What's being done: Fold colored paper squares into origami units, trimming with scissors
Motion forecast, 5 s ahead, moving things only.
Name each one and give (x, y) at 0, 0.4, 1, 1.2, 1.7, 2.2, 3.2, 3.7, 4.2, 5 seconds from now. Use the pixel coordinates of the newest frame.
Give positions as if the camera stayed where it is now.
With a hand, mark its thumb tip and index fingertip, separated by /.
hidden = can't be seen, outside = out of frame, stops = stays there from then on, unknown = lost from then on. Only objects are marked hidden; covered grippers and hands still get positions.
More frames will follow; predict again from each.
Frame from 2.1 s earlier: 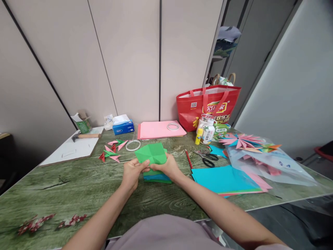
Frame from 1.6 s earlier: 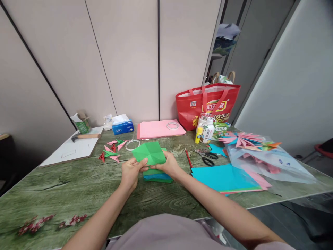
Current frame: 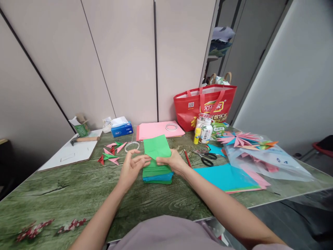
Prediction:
green origami paper: (157, 148) (147, 152) (147, 153) (148, 155) (151, 153) stops
left hand: (146, 159)/(143, 153) (145, 162)/(147, 157) (146, 162)/(146, 154) (149, 164)/(149, 154) (151, 165)/(151, 153) (153, 166)/(151, 154) (153, 165)/(151, 154) (155, 168)/(154, 158) stops
right hand: (157, 160)/(158, 154) (155, 158)/(157, 152) (155, 168)/(148, 163) (153, 170)/(149, 165) (153, 162)/(157, 159) (154, 160)/(158, 157) (154, 160)/(153, 158) (154, 160)/(154, 159) (154, 163)/(160, 144) (155, 165)/(156, 154)

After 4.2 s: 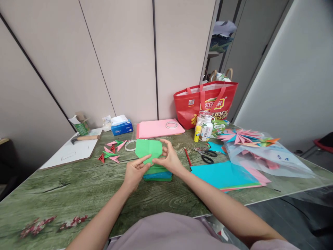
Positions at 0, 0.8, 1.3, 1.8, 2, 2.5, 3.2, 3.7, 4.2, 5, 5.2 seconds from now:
green origami paper: (149, 150) (150, 150) (150, 152) (153, 157) (154, 157) (152, 152) stops
left hand: (153, 165)/(151, 156) (153, 165)/(152, 157) (152, 165)/(151, 156) (153, 171)/(154, 161) (151, 166)/(150, 156) (147, 159)/(144, 147) (147, 160)/(147, 151) (150, 162)/(148, 151) (150, 163)/(147, 151) (148, 160)/(148, 150) (145, 157)/(148, 150)
right hand: (153, 161)/(160, 142) (155, 163)/(155, 152) (159, 161)/(154, 150) (162, 148)/(162, 144) (162, 156)/(159, 151) (156, 158)/(154, 154) (153, 164)/(153, 161) (152, 159)/(157, 156) (153, 159)/(152, 157) (154, 156)/(153, 155) (154, 156)/(153, 155)

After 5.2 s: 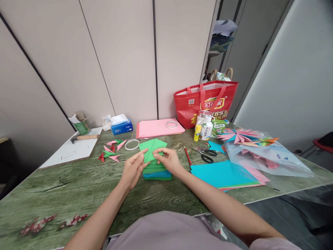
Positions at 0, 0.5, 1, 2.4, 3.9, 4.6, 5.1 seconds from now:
green origami paper: (152, 149) (151, 149) (151, 149) (151, 149) (155, 161) (148, 153) (150, 155)
left hand: (145, 156)/(148, 150) (151, 162)/(150, 154) (150, 161)/(150, 154) (152, 163)/(151, 154) (149, 165)/(152, 160) (146, 158)/(147, 150) (147, 160)/(148, 151)
right hand: (154, 155)/(153, 154) (154, 156)/(153, 155) (151, 161)/(153, 156) (153, 159)/(155, 156) (157, 155)/(156, 154) (160, 164)/(150, 155) (153, 171)/(149, 159)

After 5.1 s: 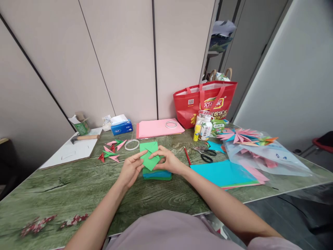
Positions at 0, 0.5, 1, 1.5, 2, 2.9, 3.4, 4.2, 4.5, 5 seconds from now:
green origami paper: (149, 154) (147, 148) (147, 149) stops
right hand: (153, 170)/(149, 159) (154, 156)/(154, 157) (153, 158)/(158, 155) (153, 157)/(150, 151) (153, 157)/(151, 151) (154, 157)/(151, 152) (153, 159)/(151, 153) (154, 162)/(151, 151) (157, 159)/(155, 149) (156, 160)/(155, 150)

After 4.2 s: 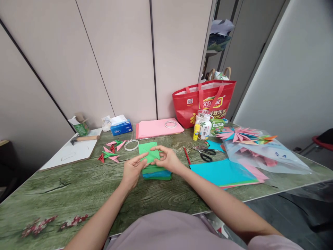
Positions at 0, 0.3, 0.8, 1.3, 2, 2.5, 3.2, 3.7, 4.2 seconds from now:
left hand: (149, 161)/(148, 153) (147, 160)/(146, 153) (148, 160)/(148, 153) (146, 158)/(145, 152) (146, 158)/(144, 151) (145, 158)/(143, 151) (145, 157)/(142, 148) (147, 159)/(147, 154) (146, 158)/(146, 154)
right hand: (153, 162)/(151, 151) (156, 159)/(154, 149) (155, 161)/(154, 150) (157, 160)/(154, 151) (155, 157)/(158, 151) (155, 156)/(157, 151) (157, 156)/(155, 152) (153, 160)/(151, 150) (154, 159)/(151, 150)

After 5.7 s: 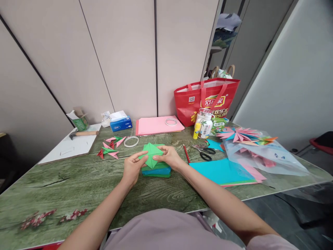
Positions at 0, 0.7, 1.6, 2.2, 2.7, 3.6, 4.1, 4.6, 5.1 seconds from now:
left hand: (149, 157)/(148, 152) (149, 157)/(141, 144) (153, 162)/(154, 166) (153, 163)/(152, 169) (155, 163)/(155, 168) (156, 161)/(155, 166) (155, 160)/(154, 164) (148, 156)/(146, 148) (147, 155)/(145, 147)
right hand: (154, 160)/(152, 150) (154, 159)/(154, 156) (153, 162)/(157, 154) (158, 161)/(156, 153) (155, 166)/(154, 154) (160, 161)/(157, 151) (156, 150)/(156, 150) (155, 155)/(152, 149) (153, 156)/(151, 149)

